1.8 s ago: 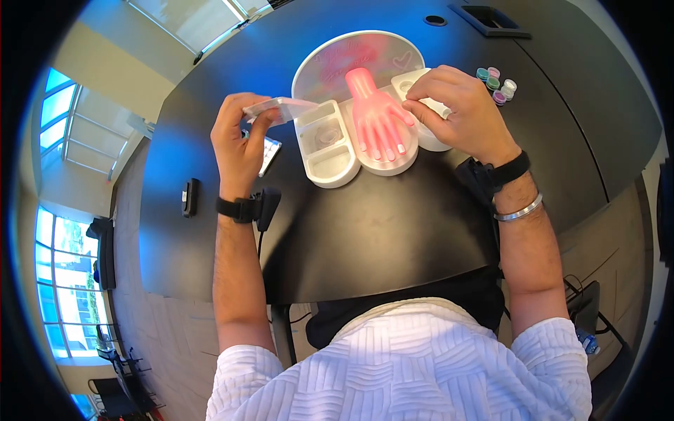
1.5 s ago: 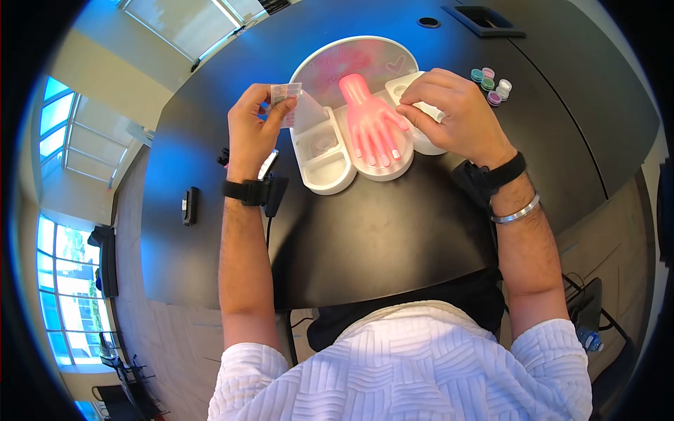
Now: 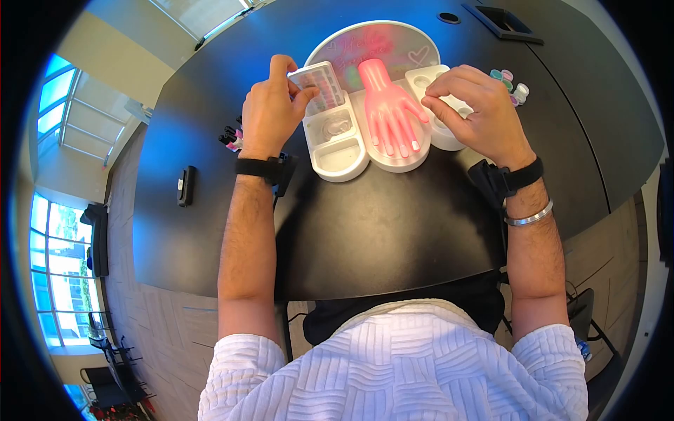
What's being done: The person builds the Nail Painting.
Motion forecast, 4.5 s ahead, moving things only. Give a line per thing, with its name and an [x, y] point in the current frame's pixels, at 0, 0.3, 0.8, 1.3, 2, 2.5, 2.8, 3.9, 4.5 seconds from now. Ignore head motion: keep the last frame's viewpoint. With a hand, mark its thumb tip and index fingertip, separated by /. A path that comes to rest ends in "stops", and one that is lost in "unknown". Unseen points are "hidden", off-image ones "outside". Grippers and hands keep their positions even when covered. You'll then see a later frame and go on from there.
small clear pack of white nails: [271, 143] [271, 143] [271, 139] [262, 133] [314, 93] [323, 100] stops
small pink stick tool: [255, 104] [255, 104] [255, 104] hidden hidden hidden hidden [263, 102] [280, 114]
left hand: [313, 85]/[290, 69] [299, 88]/[273, 74] [278, 140]/[264, 116] [254, 114]/[254, 104] [294, 89]/[295, 75] [301, 98]/[307, 90] [279, 91]/[286, 83] [275, 115]/[265, 114] [277, 113]/[273, 112]

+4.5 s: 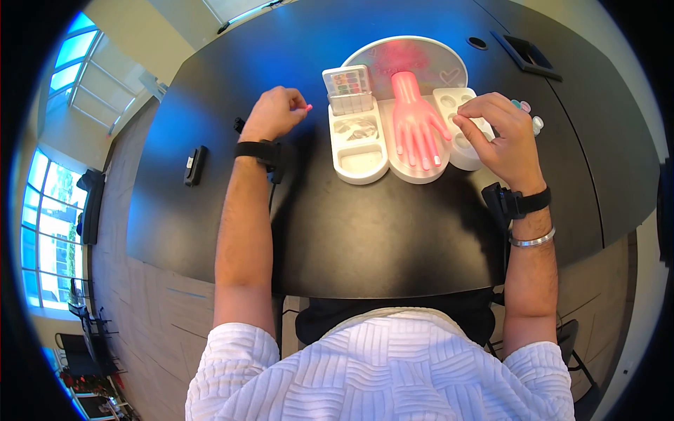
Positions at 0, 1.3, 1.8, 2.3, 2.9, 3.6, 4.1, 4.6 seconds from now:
small pink stick tool: [307, 108] [326, 109] stops
pair of pink nail polish bottles: [245, 131] [245, 131] [245, 131] [244, 135] [298, 105] [352, 151] stops
left hand: [302, 107]/[299, 106] [292, 97]/[291, 87] [242, 126]/[241, 104] [240, 129]/[242, 118] [286, 96]/[296, 84] [345, 145]/[359, 136] [352, 151]/[356, 141] [348, 149]/[353, 138]

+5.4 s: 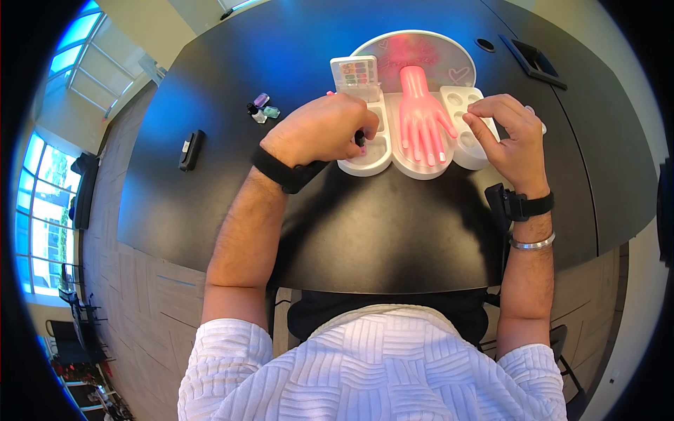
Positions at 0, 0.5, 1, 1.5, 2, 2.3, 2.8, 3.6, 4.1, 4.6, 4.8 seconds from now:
purple nail polish bottle: [259, 101] [259, 101] [259, 101] [259, 101] [254, 101] [247, 69] [385, 128] [370, 146] stops
left hand: [355, 145]/[359, 135] [360, 144]/[363, 132] [238, 76]/[244, 64] [242, 112]/[245, 91] [238, 103]/[240, 93] [240, 58]/[240, 50] [379, 116]/[382, 106] [368, 133]/[368, 117] [278, 91]/[269, 76] [280, 111]/[262, 101] [283, 109]/[269, 97]

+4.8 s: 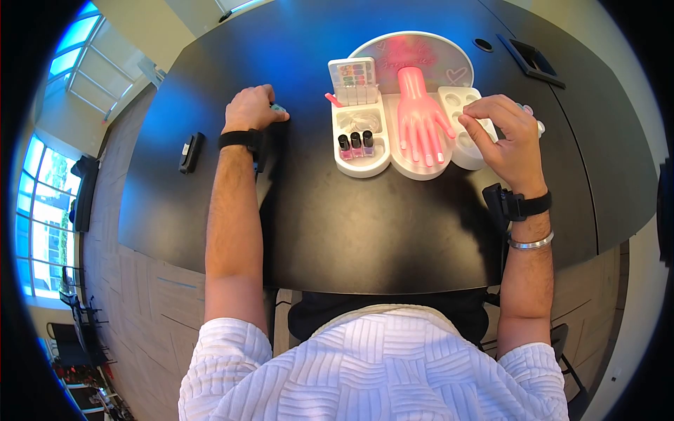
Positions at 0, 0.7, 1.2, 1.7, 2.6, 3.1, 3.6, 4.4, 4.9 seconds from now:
teal nail polish bottle: [277, 108] [373, 130] [378, 139] [378, 136] [379, 142] stops
clear nail polish bottle: [255, 116] [255, 116] [255, 116] [255, 116] [256, 118] [315, 79] [372, 148] [362, 156] [360, 158]
left hand: [282, 111]/[268, 100] [371, 119]/[369, 103] [383, 138]/[380, 122] [381, 137]/[377, 121] [256, 107]/[248, 100] [300, 73]/[303, 60] [365, 152]/[372, 142] [356, 144]/[361, 130] [337, 155]/[331, 136]

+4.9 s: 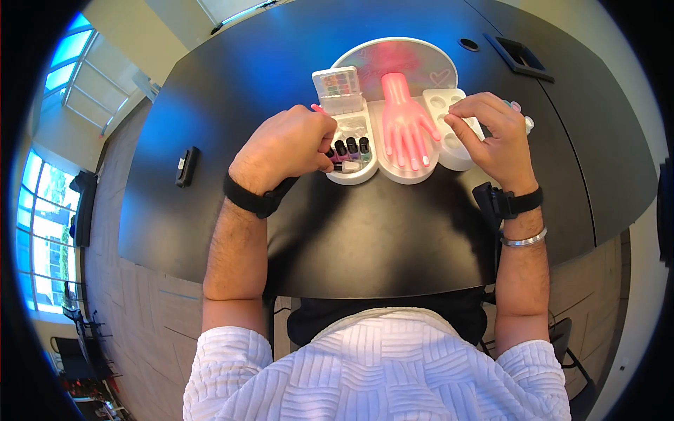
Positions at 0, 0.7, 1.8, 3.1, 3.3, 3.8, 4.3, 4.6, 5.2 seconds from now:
purple glitter jar: hidden hidden hidden hidden [533, 131] [522, 131] [521, 132] [519, 130] [479, 105]
left hand: [324, 164]/[317, 146] [319, 163]/[328, 121] [334, 143]/[333, 120] [283, 108]/[294, 109] [286, 105]/[300, 108] [286, 103]/[296, 116] [317, 118]/[309, 109] [323, 122]/[309, 107] [304, 109]/[299, 110]
right hand: [450, 115]/[459, 112] [451, 116]/[457, 113] [450, 116]/[457, 113] [474, 110]/[477, 111] [475, 111]/[478, 112] [519, 119]/[526, 113] [517, 128]/[521, 125] [516, 128]/[519, 126] [475, 103]/[476, 93]

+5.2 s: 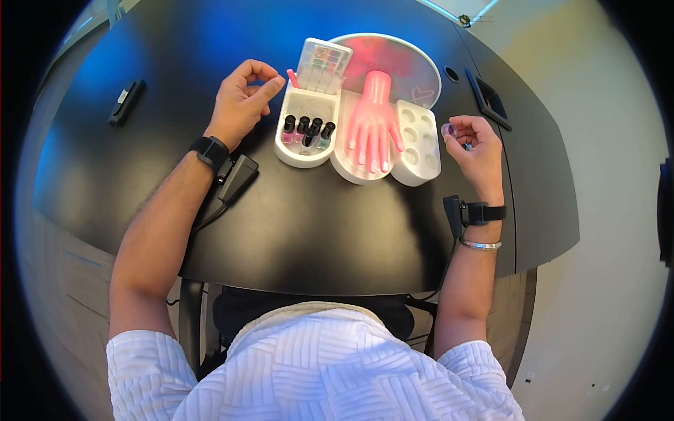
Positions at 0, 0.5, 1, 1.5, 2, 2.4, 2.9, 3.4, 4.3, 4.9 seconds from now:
purple glitter jar: [448, 131] [414, 113] [409, 112] stops
green glitter jar: [472, 150] [472, 150] [472, 150] [472, 150] [472, 150] [472, 150] [472, 150] [474, 146] [411, 131] [410, 133]
right hand: [447, 129]/[451, 121] [415, 114]/[418, 107] [412, 115]/[415, 110] [468, 117]/[472, 116] [477, 144]/[486, 144] [483, 135]/[486, 134] [473, 144]/[482, 142] [472, 142]/[481, 138] [416, 135]/[420, 124] [450, 128]/[456, 122]

